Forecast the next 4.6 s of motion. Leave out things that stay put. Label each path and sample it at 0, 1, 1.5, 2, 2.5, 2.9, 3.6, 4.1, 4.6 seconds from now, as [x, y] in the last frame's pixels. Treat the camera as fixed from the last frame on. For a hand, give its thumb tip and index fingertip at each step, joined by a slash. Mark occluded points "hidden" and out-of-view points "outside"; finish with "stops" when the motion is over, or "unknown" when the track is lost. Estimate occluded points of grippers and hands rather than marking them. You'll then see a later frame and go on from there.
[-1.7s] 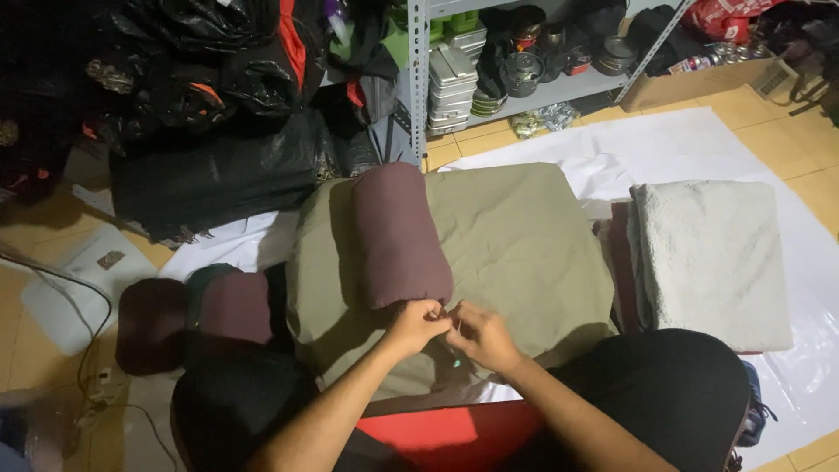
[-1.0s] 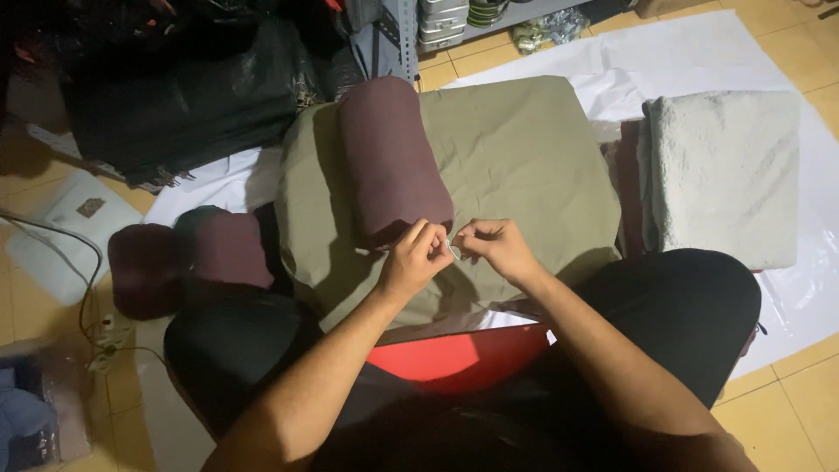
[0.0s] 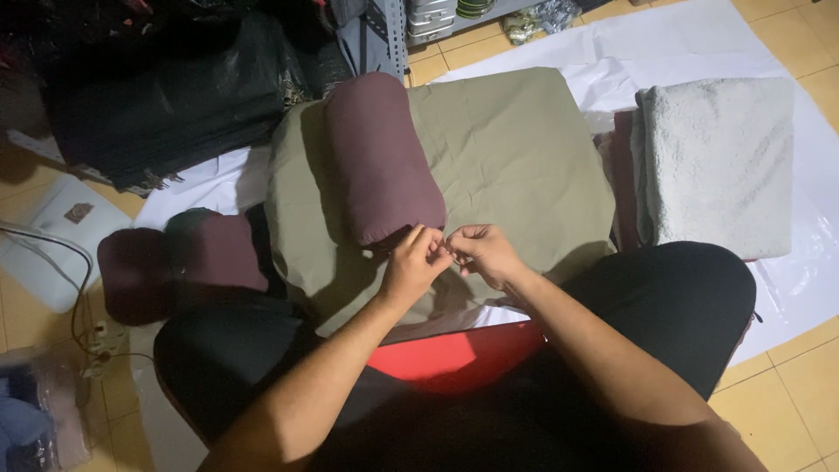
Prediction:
left hand: [444, 250]/[440, 248] [441, 252]/[443, 245] [441, 259]/[438, 255] [449, 253]/[440, 248] [450, 253]/[447, 250] [431, 234]/[432, 232] [441, 240]/[441, 236] [429, 226]/[434, 226] [438, 233]/[442, 235]
right hand: [448, 247]/[449, 249] [441, 249]/[452, 253] [435, 251]/[449, 261] [448, 246]/[450, 252] [449, 250]/[459, 259] [464, 234]/[470, 242] [450, 241]/[450, 238] [454, 243]/[455, 239] [448, 240]/[444, 238]

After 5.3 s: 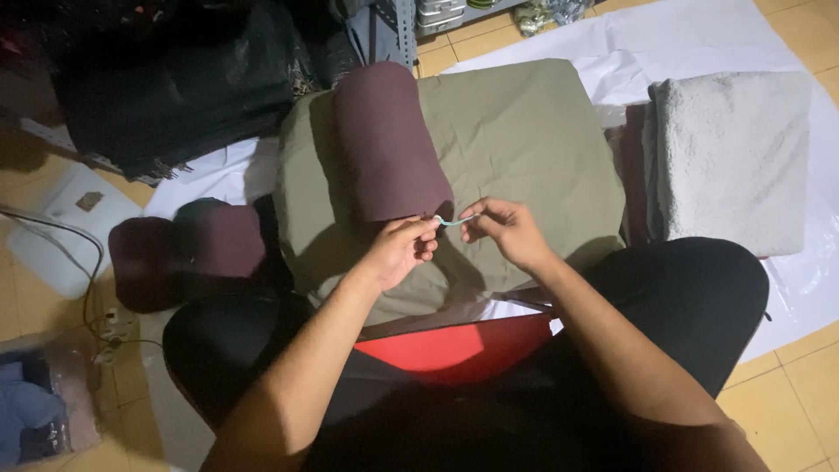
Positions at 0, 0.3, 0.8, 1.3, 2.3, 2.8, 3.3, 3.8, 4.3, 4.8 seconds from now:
left hand: [438, 219]/[432, 224] [436, 220]/[432, 212] [427, 213]/[426, 209] [427, 215]/[429, 208] [412, 220]/[426, 205] [446, 235]/[448, 229] [431, 228]/[431, 230] [438, 236]/[440, 229] stops
right hand: [472, 220]/[463, 219] [474, 204]/[464, 204] [430, 225]/[431, 209] [455, 223]/[451, 221] [456, 235]/[453, 228] [456, 236]/[452, 234] [450, 239]/[451, 246] [450, 235]/[453, 243] [447, 232]/[452, 239] [447, 226]/[443, 220]

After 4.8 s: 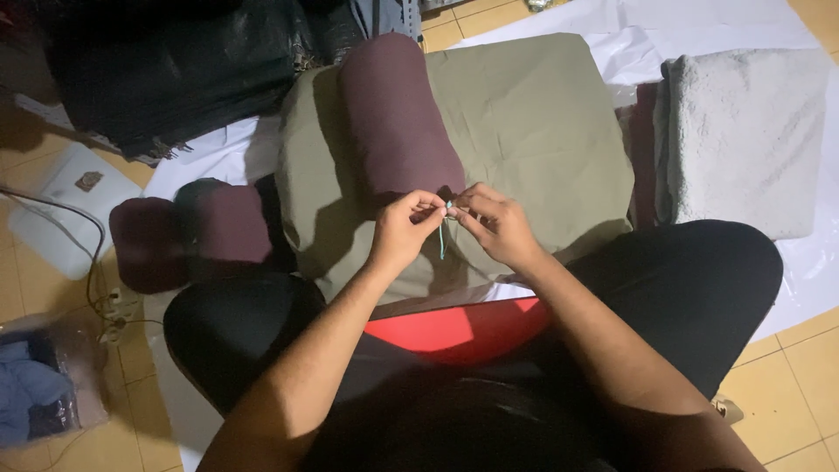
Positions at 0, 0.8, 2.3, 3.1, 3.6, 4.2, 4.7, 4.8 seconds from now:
right hand: [454, 209]/[450, 204] [458, 213]/[459, 211] [451, 210]/[450, 200] [454, 210]/[453, 203] [457, 211]/[459, 196] [454, 210]/[465, 191] [453, 212]/[460, 198] [453, 213]/[460, 199]

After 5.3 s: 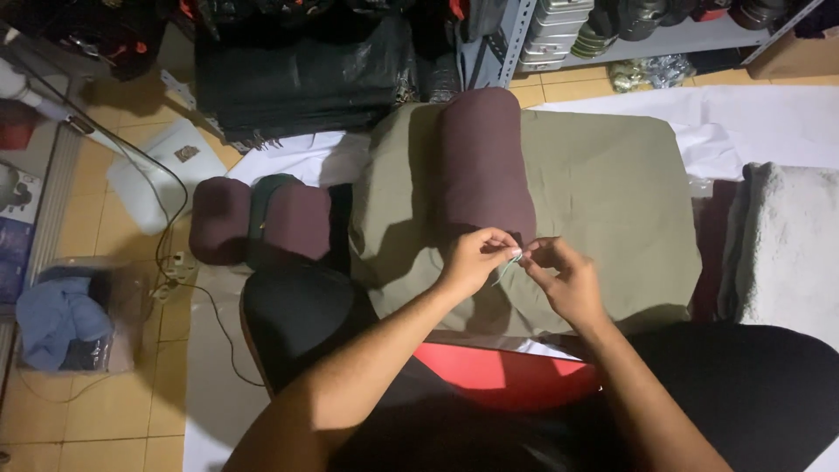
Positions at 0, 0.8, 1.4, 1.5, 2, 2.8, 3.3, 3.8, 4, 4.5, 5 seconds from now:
left hand: [517, 253]/[515, 246] [522, 260]/[520, 250] [494, 237]/[498, 230] [492, 245]/[496, 234] [481, 252]/[488, 194] [479, 251]/[478, 201] [479, 254]/[474, 204] [479, 256]/[472, 205] [477, 255]/[470, 205] [502, 259]/[514, 212] [493, 234]/[509, 213]
right hand: [523, 260]/[530, 247] [510, 269]/[519, 249] [574, 249]/[563, 250] [621, 238]/[615, 254] [521, 266]/[533, 225] [514, 260]/[532, 258] [512, 260]/[526, 256] [532, 269]/[531, 257] [528, 268]/[529, 253] [535, 268]/[532, 260] [599, 320]/[604, 295]

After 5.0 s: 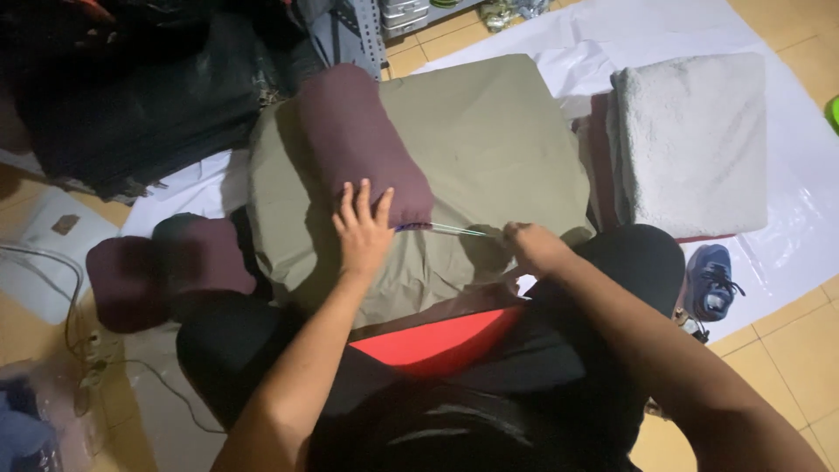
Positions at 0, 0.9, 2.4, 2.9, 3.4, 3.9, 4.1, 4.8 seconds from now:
maroon drawstring sack with blue sleeping bag: [363, 147] [358, 143] [422, 165] [416, 162] [389, 193] [390, 188] [393, 184] [397, 203]
left hand: [389, 215]/[391, 191] [377, 230]/[346, 181] [378, 236]/[378, 191] [378, 199]/[408, 176] [432, 233]/[435, 217] [412, 258]/[399, 214] [406, 267]/[377, 225] [380, 204]/[386, 174]
right hand: [510, 262]/[509, 238] [420, 227]/[402, 180] [457, 218]/[447, 202] [484, 195]/[474, 192] [439, 235]/[444, 217] [451, 200]/[448, 196] [452, 194]/[445, 196] [447, 164]/[445, 163]

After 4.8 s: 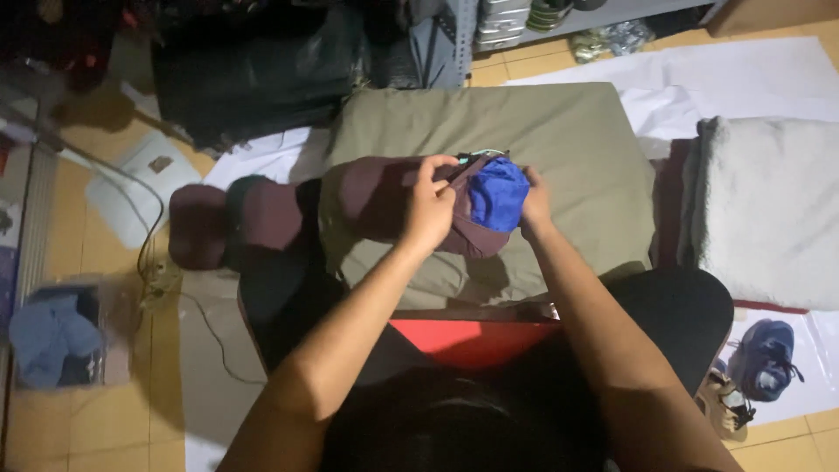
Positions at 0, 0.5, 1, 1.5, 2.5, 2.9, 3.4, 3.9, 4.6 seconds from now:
maroon drawstring sack with blue sleeping bag: [459, 203] [459, 204] [454, 202] [474, 206] [483, 194] [479, 192] [473, 242] [470, 227] [462, 218]
left hand: [447, 199]/[459, 172] [517, 203]/[538, 199] [514, 229]/[520, 226] [533, 234]/[543, 229] [517, 246]/[529, 244] [514, 236]/[515, 237] [509, 216]/[524, 199] [522, 234]/[537, 200] [519, 246]/[522, 243]
right hand: [511, 176]/[509, 175] [536, 203]/[551, 208] [526, 186]/[536, 179] [553, 184]/[558, 183] [535, 200]/[576, 185] [558, 178]/[554, 186] [549, 193]/[559, 189] [543, 245]/[549, 234] [531, 194]/[554, 171]

